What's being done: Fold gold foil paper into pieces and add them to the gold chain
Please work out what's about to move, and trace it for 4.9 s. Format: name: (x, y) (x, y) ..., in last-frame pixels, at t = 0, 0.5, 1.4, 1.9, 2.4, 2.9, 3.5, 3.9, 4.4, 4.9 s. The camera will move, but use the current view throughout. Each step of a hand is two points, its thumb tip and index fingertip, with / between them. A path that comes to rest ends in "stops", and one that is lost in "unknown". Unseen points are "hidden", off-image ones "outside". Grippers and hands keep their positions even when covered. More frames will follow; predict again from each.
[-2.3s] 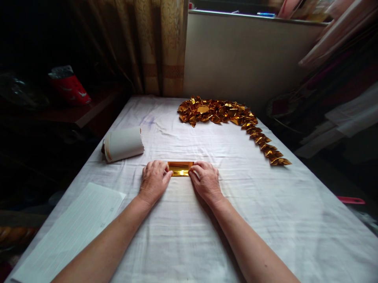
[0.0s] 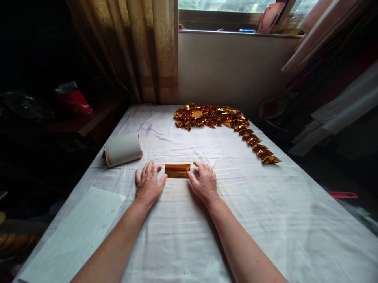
gold foil sheet with white backing: (177, 171) (177, 172) (179, 166) (177, 173) (176, 178) (175, 176) stops
left hand: (163, 175)/(161, 169) (163, 175)/(163, 168) (170, 176)/(175, 169) (165, 175)/(174, 171) (166, 182)/(174, 181) (170, 188)/(171, 188) (170, 184)/(168, 186) (169, 184)/(166, 186) (169, 184)/(167, 179) (175, 182)/(169, 182)
right hand: (191, 172)/(192, 164) (192, 176)/(189, 175) (182, 178)/(176, 173) (185, 174)/(182, 173) (181, 184)/(179, 184) (184, 184)/(181, 184) (184, 176)/(189, 180) (185, 174)/(191, 179) (177, 181)/(183, 168) (189, 176)/(194, 169)

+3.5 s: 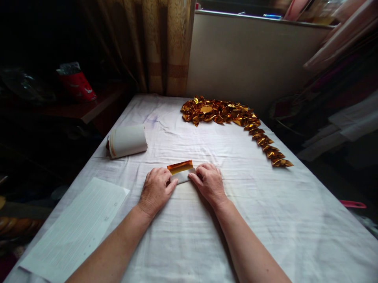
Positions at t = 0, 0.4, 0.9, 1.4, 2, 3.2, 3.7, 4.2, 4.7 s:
gold foil sheet with white backing: (181, 171) (181, 172) (181, 171) (182, 170) (181, 172) (182, 171) (182, 180) (186, 182) (186, 181)
left hand: (175, 180)/(172, 182) (174, 180)/(171, 182) (174, 180)/(173, 175) (180, 179)/(174, 178) (170, 180)/(167, 174) (173, 179)/(174, 179) (168, 174)/(163, 158) (185, 199)/(186, 183) (182, 197)/(185, 186)
right hand: (190, 173)/(195, 177) (190, 170)/(197, 176) (182, 178)/(190, 165) (195, 173)/(201, 166) (195, 173)/(199, 165) (194, 179)/(192, 175) (195, 173)/(195, 180) (202, 177)/(197, 173) (198, 187)/(192, 184)

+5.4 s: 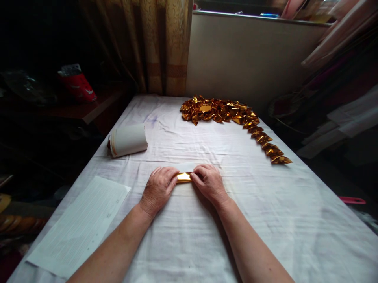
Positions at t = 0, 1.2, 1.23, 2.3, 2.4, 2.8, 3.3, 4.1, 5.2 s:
left hand: (176, 178)/(179, 173) (190, 196)/(189, 178) (190, 196)/(189, 178) (172, 201)/(177, 185) (171, 201)/(175, 185) (172, 200)/(176, 184) (167, 200)/(173, 186) (176, 183)/(177, 179) (176, 176)/(173, 179)
right hand: (192, 173)/(192, 177) (192, 173)/(192, 174) (191, 174)/(192, 175) (195, 175)/(193, 174) (196, 175)/(193, 174) (178, 190)/(174, 175) (192, 193)/(190, 174) (188, 182)/(186, 174) (182, 176)/(183, 179)

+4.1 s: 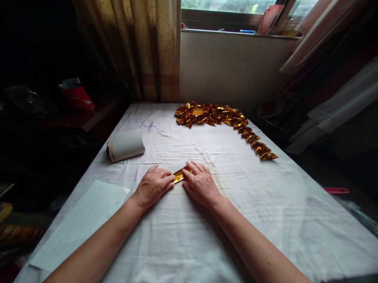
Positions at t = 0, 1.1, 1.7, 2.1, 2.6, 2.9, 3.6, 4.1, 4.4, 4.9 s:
gold foil sheet with white backing: (179, 175) (179, 170) (178, 170) (178, 170) (178, 170) (179, 170) (185, 169) (179, 177) stops
left hand: (173, 182)/(174, 179) (173, 176)/(170, 179) (172, 177)/(169, 178) (172, 177)/(170, 177) (171, 176)/(170, 176) (170, 177)/(176, 175) (179, 174)/(178, 178) (176, 184)/(173, 184) (177, 182)/(173, 183) (179, 181)/(173, 183)
right hand: (184, 181)/(182, 174) (179, 175)/(180, 178) (179, 176)/(179, 178) (180, 176)/(177, 178) (180, 176)/(178, 178) (183, 177)/(178, 178) (197, 176)/(187, 169) (187, 182)/(185, 184) (187, 182)/(185, 181) (184, 176)/(186, 179)

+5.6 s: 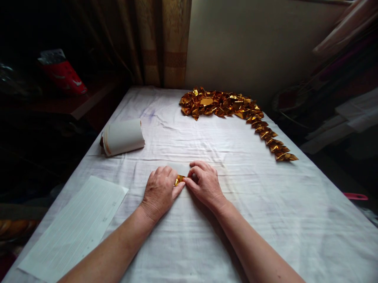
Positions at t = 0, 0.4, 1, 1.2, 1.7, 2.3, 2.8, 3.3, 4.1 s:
left hand: (182, 182)/(176, 181) (182, 183)/(176, 181) (182, 181)/(176, 181) (182, 182)/(176, 181) (171, 182)/(175, 177) (177, 179)/(175, 178) (175, 181)/(174, 180) (174, 176)/(173, 175) (174, 176)/(174, 175)
right hand: (186, 177)/(189, 178) (191, 176)/(186, 175) (185, 172)/(187, 175) (189, 175)/(190, 174) (189, 183)/(185, 179) (184, 185)/(186, 179) (191, 179)/(188, 179) (191, 174)/(193, 177) (180, 187)/(179, 170)

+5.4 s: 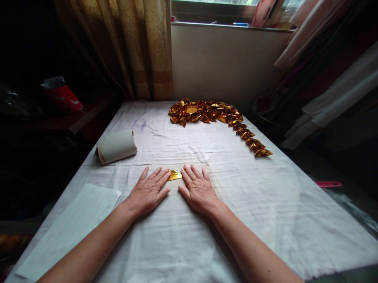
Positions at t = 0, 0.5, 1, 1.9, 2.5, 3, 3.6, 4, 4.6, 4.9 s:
left hand: (168, 189)/(173, 174) (170, 179)/(168, 173) (172, 183)/(181, 178) (165, 183)/(172, 184) (171, 189)/(170, 186) (169, 189)/(171, 184) (167, 191)/(171, 184) (168, 195)/(170, 185) (168, 191)/(171, 185) (168, 189)/(171, 185)
right hand: (179, 186)/(180, 171) (181, 185)/(180, 172) (185, 185)/(179, 175) (180, 186)/(176, 184) (177, 189)/(177, 189) (185, 191)/(178, 184) (173, 197)/(169, 189) (185, 191)/(176, 179) (175, 191)/(173, 190) (175, 186)/(175, 186)

